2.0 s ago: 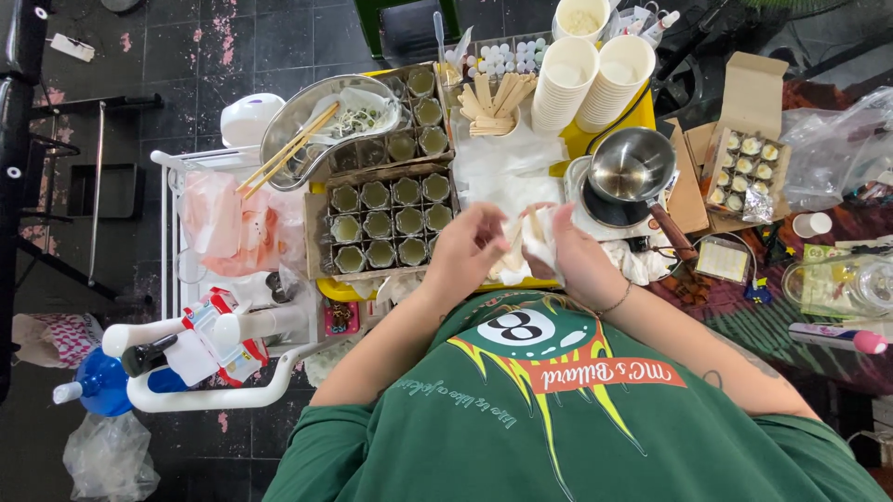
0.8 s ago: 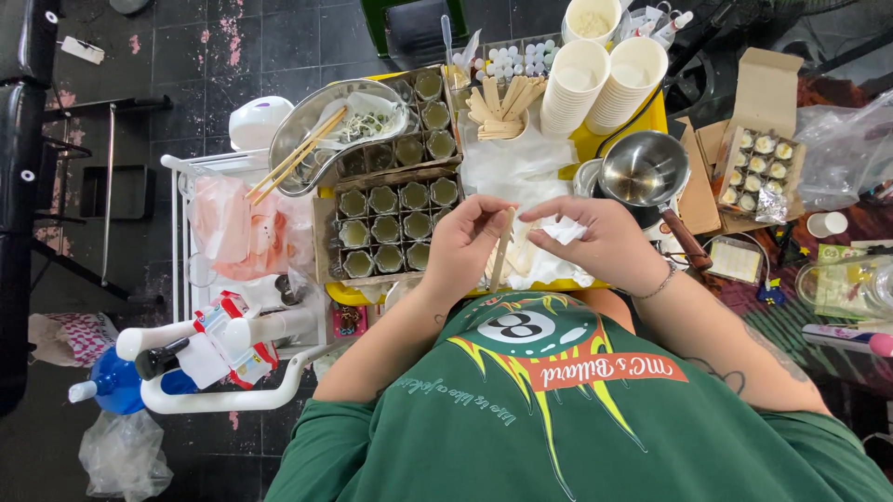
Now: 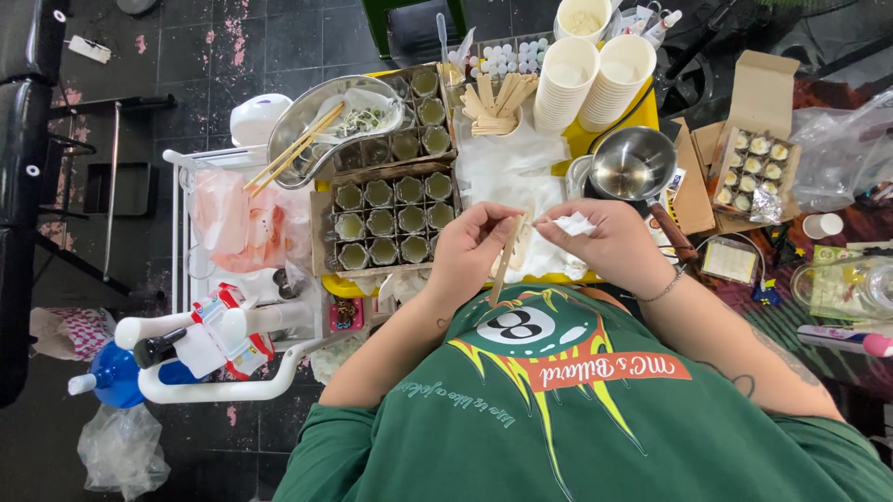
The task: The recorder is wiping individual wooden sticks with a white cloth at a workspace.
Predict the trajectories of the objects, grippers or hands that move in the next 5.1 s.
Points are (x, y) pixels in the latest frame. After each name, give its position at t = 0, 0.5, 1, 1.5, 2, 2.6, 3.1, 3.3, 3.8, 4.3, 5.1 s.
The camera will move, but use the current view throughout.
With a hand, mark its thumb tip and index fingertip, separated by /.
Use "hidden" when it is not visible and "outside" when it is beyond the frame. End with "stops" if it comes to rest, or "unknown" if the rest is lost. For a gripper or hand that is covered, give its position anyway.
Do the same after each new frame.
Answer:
white cloth: (573, 224) (569, 220) (568, 219) (558, 216) (526, 243) (583, 261) (563, 264) (567, 251) (615, 207) (607, 222) (671, 184)
flat wooden stick: (505, 259) (514, 263) (513, 267) (509, 255) (522, 246) (489, 148) hidden hidden hidden hidden hidden
flat wooden stick: hidden hidden hidden hidden hidden hidden hidden hidden hidden (554, 196) (611, 226)
left hand: (508, 224)/(518, 219) (520, 234)/(525, 223) (512, 231)/(522, 221) (492, 216)/(498, 208) (512, 222)/(508, 216) (458, 143)/(457, 139) (454, 132)/(449, 134) (455, 122)/(441, 107) (522, 216)/(527, 210) (544, 207)/(545, 200) (607, 238)/(606, 253)
right hand: (544, 231)/(544, 229) (539, 234)/(539, 231) (540, 232)/(536, 227) (557, 197)/(532, 212) (523, 221)/(498, 219) (570, 255)/(553, 247) (556, 261)/(540, 263) (558, 246)/(542, 248) (604, 204)/(585, 208) (605, 210)/(585, 207) (695, 148)/(674, 177)

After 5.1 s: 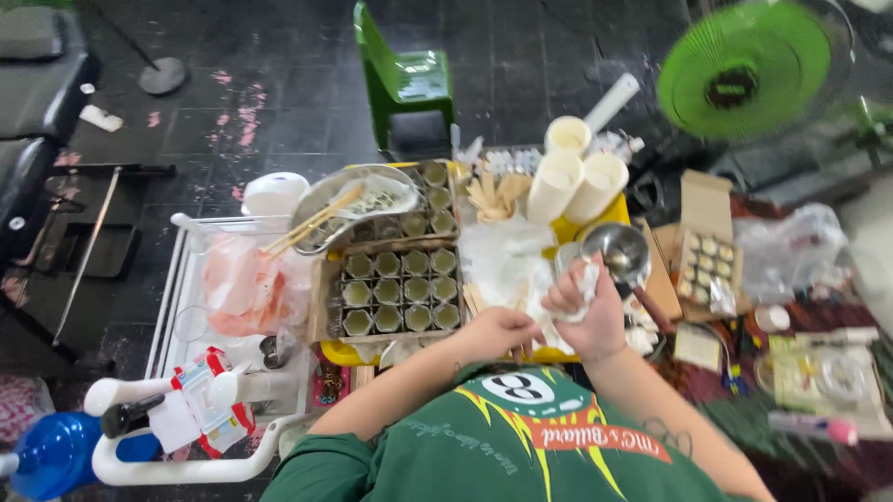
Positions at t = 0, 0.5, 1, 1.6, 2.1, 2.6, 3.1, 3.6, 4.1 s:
white cloth: (582, 289) (586, 264) (539, 274) (519, 294) (508, 296) (509, 304) (505, 299) (515, 306) (542, 326)
flat wooden stick: (541, 322) (533, 307) (531, 278) (514, 281) (502, 287) (504, 291) (501, 293) (489, 277) (449, 192)
left hand: (539, 335)/(541, 348) (522, 315)/(526, 330) (519, 305)/(525, 322) (515, 289)/(515, 276) (497, 290)/(498, 284) (503, 301)/(503, 291) (498, 301)/(494, 290) (469, 260)/(465, 253) (443, 184)/(437, 185)
right hand: (598, 256)/(583, 283) (608, 223)/(586, 259) (574, 242)/(539, 250) (544, 256)/(496, 267) (530, 265)/(480, 274) (524, 266)/(482, 267) (523, 272)/(482, 272) (529, 282)/(490, 281) (559, 297)/(512, 308)

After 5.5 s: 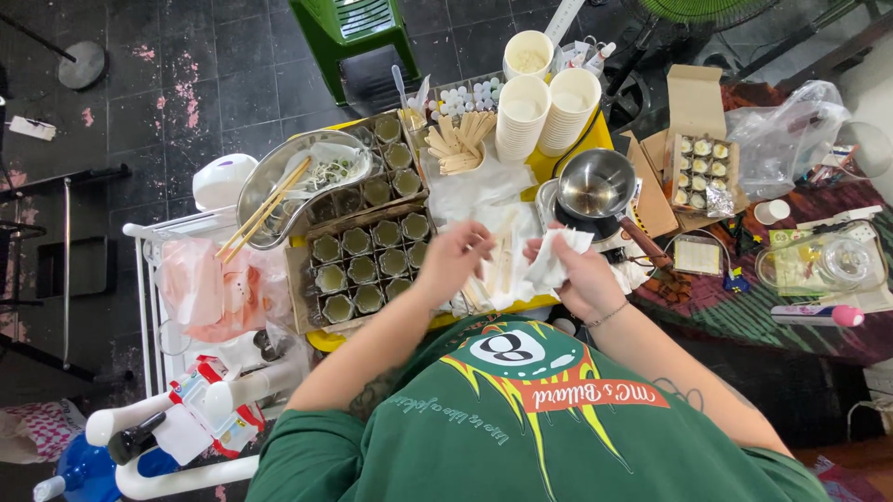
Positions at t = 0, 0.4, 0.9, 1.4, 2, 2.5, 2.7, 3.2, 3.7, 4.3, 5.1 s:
white cloth: (555, 257) (551, 235) (566, 232) (529, 252) (532, 268) (553, 273) (553, 269) (561, 243) (539, 255) (545, 255) (543, 261)
flat wooden stick: hidden (527, 267) (530, 266) (523, 233) (495, 219) (458, 129) (466, 132) (504, 236) (496, 255) (498, 265) (501, 268)
left hand: (491, 246)/(489, 242) (524, 271)/(524, 281) (525, 275)/(530, 274) (511, 299)/(499, 235) (468, 197)/(468, 195) (449, 115)/(442, 119) (449, 122)/(444, 122) (481, 200)/(476, 196) (480, 214)/(473, 211) (484, 217)/(481, 213) (492, 219)/(490, 217)
right hand: (559, 236)/(549, 226) (584, 195)/(553, 204) (609, 192)/(560, 205) (570, 210)/(506, 238) (561, 227)/(505, 258) (583, 237)/(527, 262) (571, 238)/(529, 259) (524, 248)/(520, 231) (508, 260)/(505, 253) (511, 264)/(507, 259) (514, 269)/(509, 261)

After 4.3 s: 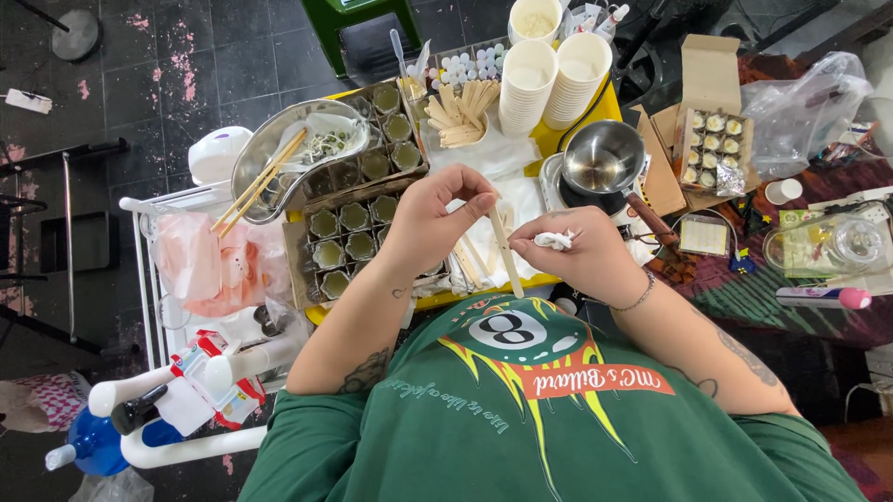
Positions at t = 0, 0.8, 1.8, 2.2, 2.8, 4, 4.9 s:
white cloth: (554, 240) (552, 247) (558, 241) (551, 256) (567, 250) (542, 232) (584, 242)
flat wooden stick: (505, 250) (507, 253) (496, 266) (499, 253) (499, 249) (503, 256) (459, 107)
left hand: (491, 200)/(488, 196) (499, 202)/(498, 199) (504, 212)/(504, 212) (495, 203)/(495, 200) (493, 201)/(492, 201) (501, 213)/(501, 210) (451, 101)/(448, 99)
right hand: (518, 250)/(515, 243) (522, 254)/(516, 246) (526, 252)/(518, 248) (539, 260)/(540, 254) (559, 254)/(561, 248) (512, 246)/(513, 247) (566, 246)/(558, 241)

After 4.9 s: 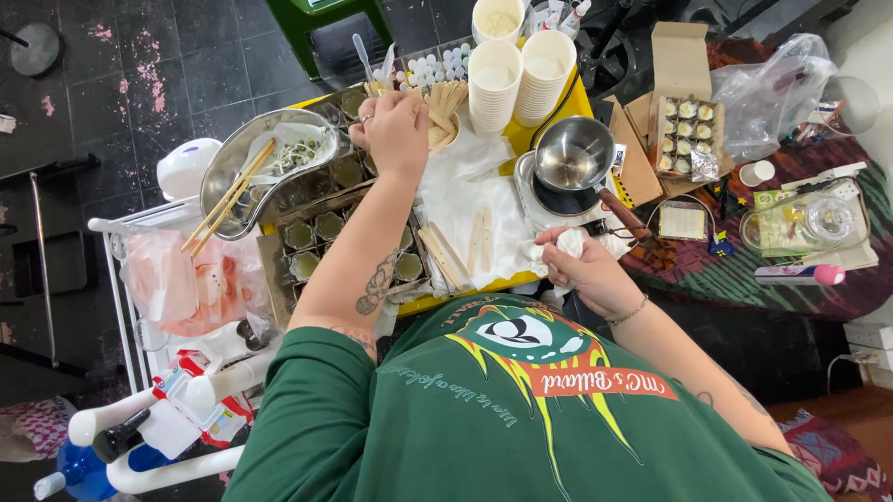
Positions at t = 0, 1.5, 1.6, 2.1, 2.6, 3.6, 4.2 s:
white cloth: (565, 245) (538, 212) (540, 213) (531, 221) (531, 230) (537, 207) (542, 215)
flat wooden stick: hidden (524, 224) (519, 232) (495, 217) (481, 203) (504, 205) (514, 246)
left hand: (425, 112)/(422, 110) (510, 246)/(507, 256) (509, 245)/(509, 255) (519, 247)/(500, 230) (502, 226)/(501, 224) (488, 229)/(493, 229) (512, 249)/(516, 266)
right hand: (548, 251)/(540, 245) (583, 174)/(535, 192) (575, 178)/(536, 213) (563, 187)/(518, 190) (567, 186)/(505, 199) (524, 200)/(516, 179) (577, 172)/(527, 186)

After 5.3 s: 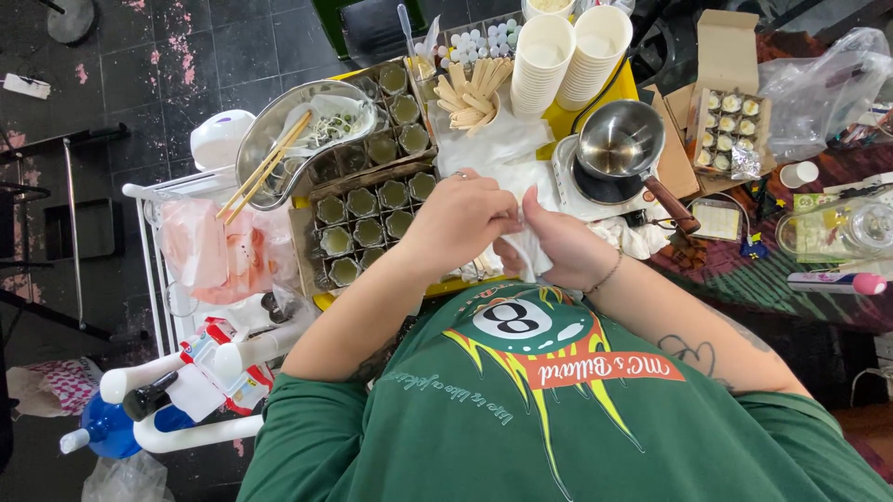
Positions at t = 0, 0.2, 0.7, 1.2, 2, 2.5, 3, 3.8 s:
white cloth: (527, 240) (531, 203) (569, 199) (601, 181) (623, 205) (639, 206) (640, 220) (611, 224)
flat wooden stick: (519, 219) (524, 224) (535, 236) (537, 226) (546, 244) (546, 211) (465, 103) hidden
left hand: (518, 227)/(508, 220) (523, 208)/(512, 184) (533, 244)/(530, 251) (508, 259)/(509, 275) (497, 231)/(500, 227) (507, 224)/(513, 225) (453, 107)/(442, 110) (513, 230)/(506, 218)
right hand: (533, 186)/(497, 230) (560, 159)/(518, 202) (581, 164)/(566, 158) (618, 143)/(605, 146) (650, 161)/(631, 173) (673, 164)/(653, 179) (671, 178)/(655, 189) (634, 180)/(619, 194)

